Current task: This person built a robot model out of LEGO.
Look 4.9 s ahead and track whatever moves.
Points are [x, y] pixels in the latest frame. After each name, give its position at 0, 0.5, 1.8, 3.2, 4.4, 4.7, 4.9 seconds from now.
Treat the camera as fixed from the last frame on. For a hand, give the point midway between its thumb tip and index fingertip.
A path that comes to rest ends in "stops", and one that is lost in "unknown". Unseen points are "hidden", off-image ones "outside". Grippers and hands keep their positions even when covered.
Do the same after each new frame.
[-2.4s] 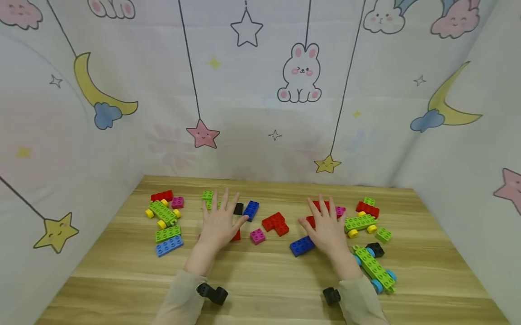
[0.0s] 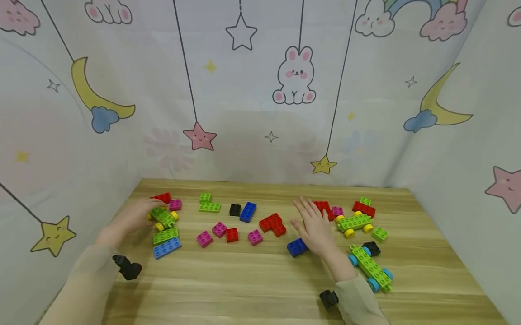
green car base with yellow wheels: [163, 217] [165, 217] [166, 205] [241, 230] [248, 265] stops
left hand: [159, 215] [159, 213] [164, 206] [240, 231] [249, 266] stops
right hand: [287, 209] [287, 213] [281, 222] [253, 232] [257, 255] stops

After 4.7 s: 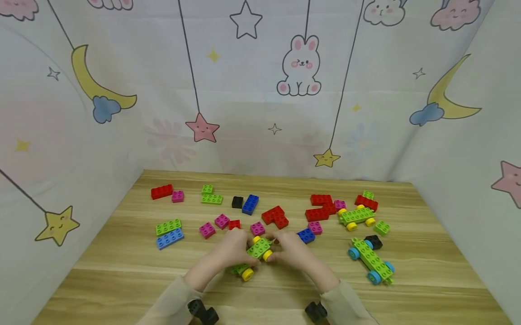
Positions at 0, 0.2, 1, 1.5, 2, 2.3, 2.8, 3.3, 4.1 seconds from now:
green car base with yellow wheels: [252, 257] [253, 258] [254, 261] [254, 261] [255, 260] [255, 262] [258, 261] [260, 261] [263, 262]
left hand: [252, 257] [253, 257] [253, 260] [244, 248] [243, 253] [247, 254] [251, 255] [254, 255] [255, 254]
right hand: [261, 246] [262, 246] [262, 248] [266, 247] [264, 253] [262, 253] [260, 251] [257, 254] [261, 259]

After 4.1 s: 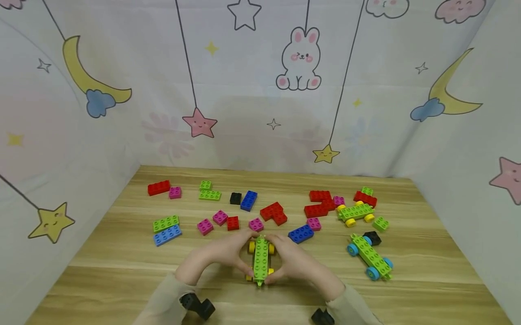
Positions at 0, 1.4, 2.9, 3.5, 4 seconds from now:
small pink square brick: [256, 225] [257, 224] [256, 220] [259, 233] [261, 243]
left hand: [254, 251] [254, 222] [253, 220] [255, 233] [257, 243]

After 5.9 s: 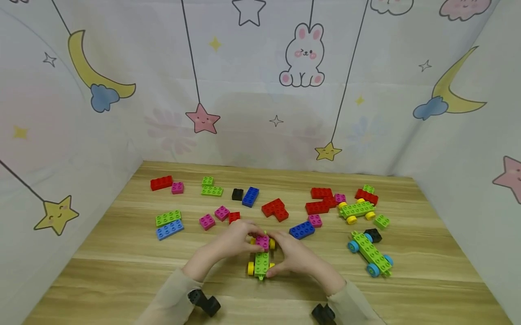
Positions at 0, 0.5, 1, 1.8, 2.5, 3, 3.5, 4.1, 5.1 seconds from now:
left hand: [262, 241] [262, 241] [262, 241] [262, 242] [261, 242] [262, 243] [262, 240] [243, 222] [184, 203]

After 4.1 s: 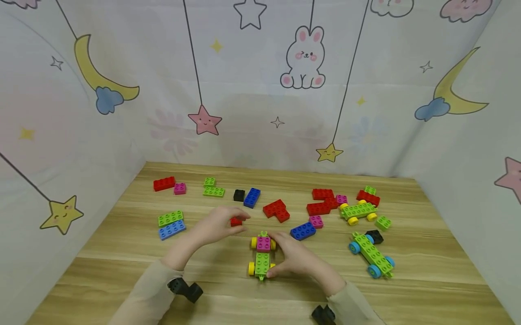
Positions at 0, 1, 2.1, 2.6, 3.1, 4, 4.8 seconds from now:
left hand: [244, 222] [186, 203] [172, 213] [171, 211] [172, 207] [164, 204] [169, 210]

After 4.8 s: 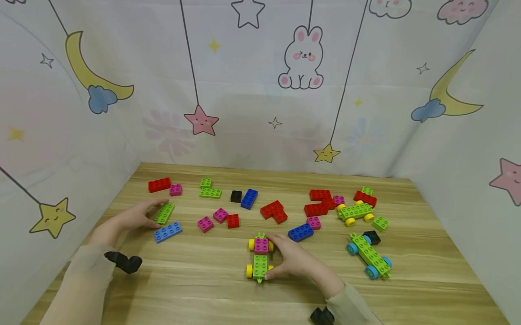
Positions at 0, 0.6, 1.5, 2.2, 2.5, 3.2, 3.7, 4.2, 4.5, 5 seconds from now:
flat green rectangular plate: [164, 213] [162, 209] [211, 211] [252, 235] [260, 245] [261, 250] stops
left hand: [164, 212] [164, 208] [211, 210] [251, 234] [260, 244] [262, 251] stops

